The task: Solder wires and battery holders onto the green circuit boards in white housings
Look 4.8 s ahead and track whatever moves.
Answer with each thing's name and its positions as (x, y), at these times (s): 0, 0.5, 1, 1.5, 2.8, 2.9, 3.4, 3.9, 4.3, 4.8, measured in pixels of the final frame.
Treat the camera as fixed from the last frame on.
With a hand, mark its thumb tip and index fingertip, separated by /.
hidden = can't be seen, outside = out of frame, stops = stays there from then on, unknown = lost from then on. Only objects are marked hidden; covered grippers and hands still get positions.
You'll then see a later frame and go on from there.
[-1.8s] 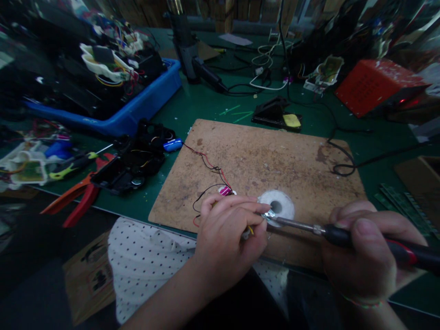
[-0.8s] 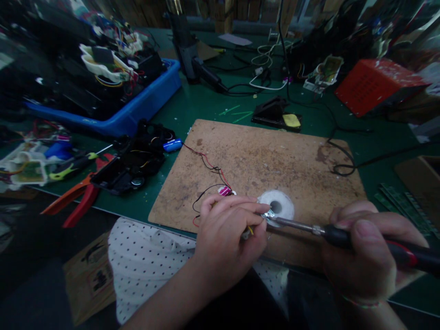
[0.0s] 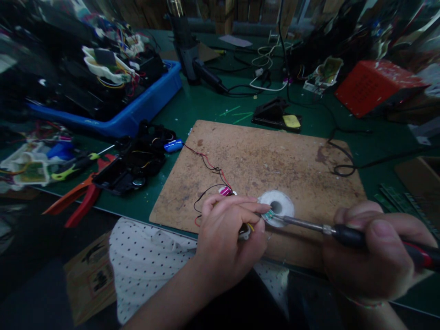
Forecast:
black and red soldering iron: (357, 238) (382, 229) (392, 222) (404, 209) (341, 205) (340, 205) (341, 205) (340, 202) (340, 199) (332, 199)
left hand: (258, 223)/(262, 227) (255, 222)/(261, 223) (250, 283)/(253, 269) (263, 291)/(267, 293) (240, 225)/(234, 247) (240, 226)/(235, 248) (242, 224)/(239, 242) (242, 225)/(239, 243) (235, 218)/(229, 245) (236, 215)/(239, 226)
right hand: (366, 233)/(363, 241) (400, 220)/(387, 229) (405, 211)/(397, 221) (432, 201)/(416, 209) (351, 190)/(341, 204) (349, 189)/(342, 204) (353, 192)/(343, 203) unknown

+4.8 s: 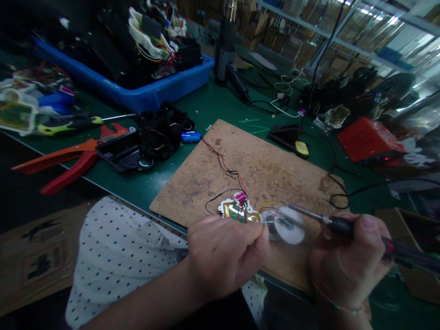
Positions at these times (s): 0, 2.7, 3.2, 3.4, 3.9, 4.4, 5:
black and red soldering iron: (349, 229) (349, 230) (348, 229) (348, 230) (348, 230) (363, 230) (369, 229)
left hand: (261, 225)/(259, 236) (260, 224)/(255, 239) (259, 222)/(256, 237) (260, 224)/(258, 234) (260, 222)/(258, 237) (261, 228)/(250, 252) (208, 197)/(211, 195)
right hand: (366, 218)/(347, 227) (364, 220)/(347, 229) (366, 222)/(350, 230) (365, 221)/(349, 227) (365, 222)/(351, 230) (384, 223)/(365, 229) (381, 215)/(369, 227)

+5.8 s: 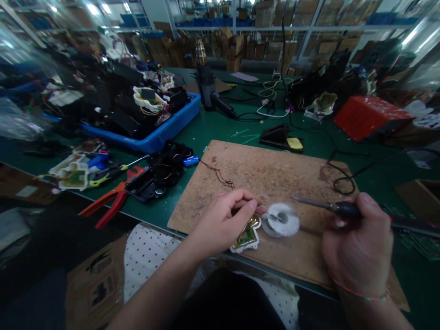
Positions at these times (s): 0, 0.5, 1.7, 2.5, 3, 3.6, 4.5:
black and red soldering iron: (355, 211) hidden (325, 215) (327, 217) (328, 217) (335, 217) (338, 214)

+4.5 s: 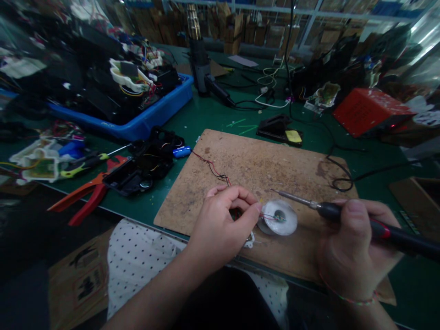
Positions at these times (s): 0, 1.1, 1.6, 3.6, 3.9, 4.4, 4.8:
black and red soldering iron: (342, 214) (326, 229) (328, 237) (367, 229) (358, 237) (367, 227) (388, 162)
wired circuit board in white housing: (241, 225) (237, 228) (236, 226) (232, 213) (230, 211) (230, 210) (229, 207)
left hand: (258, 204)/(257, 210) (252, 217)/(251, 218) (252, 211)/(250, 215) (266, 228)/(267, 238) stops
right hand: (349, 201)/(334, 210) (282, 217)/(309, 187) (282, 224)/(317, 193) (385, 220)/(359, 222) (360, 220)/(353, 232) (378, 209)/(360, 216) (388, 147)/(374, 150)

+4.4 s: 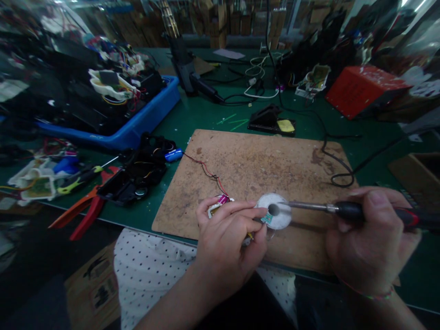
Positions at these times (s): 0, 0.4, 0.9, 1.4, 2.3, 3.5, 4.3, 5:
black and red soldering iron: (359, 212) (378, 142) (401, 160) (366, 205) (342, 212) (342, 212) (344, 212) (324, 213)
right hand: (368, 193)/(352, 201) (376, 127)/(364, 132) (416, 143)/(385, 151) (371, 184)/(360, 198) (335, 193)/(338, 211) (332, 192)/(335, 208) (337, 193)/(340, 209) (283, 219)/(293, 184)

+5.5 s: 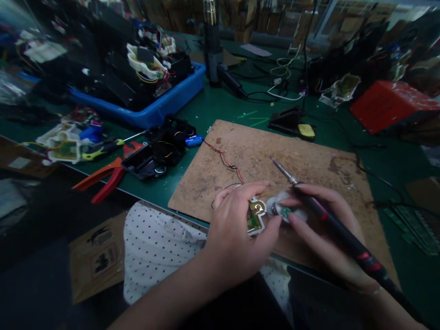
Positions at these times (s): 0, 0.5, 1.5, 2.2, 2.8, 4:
black and red soldering iron: (329, 220) (322, 211) (324, 215) (324, 213) (321, 214) (338, 224)
wired circuit board in white housing: (253, 216) (245, 214) (244, 214) (245, 216) (244, 219) (255, 212)
left hand: (272, 215)/(267, 189) (252, 209)/(255, 207) (249, 208)/(252, 211) (246, 200)/(249, 200) (250, 195)/(250, 195) (273, 211)/(276, 216)

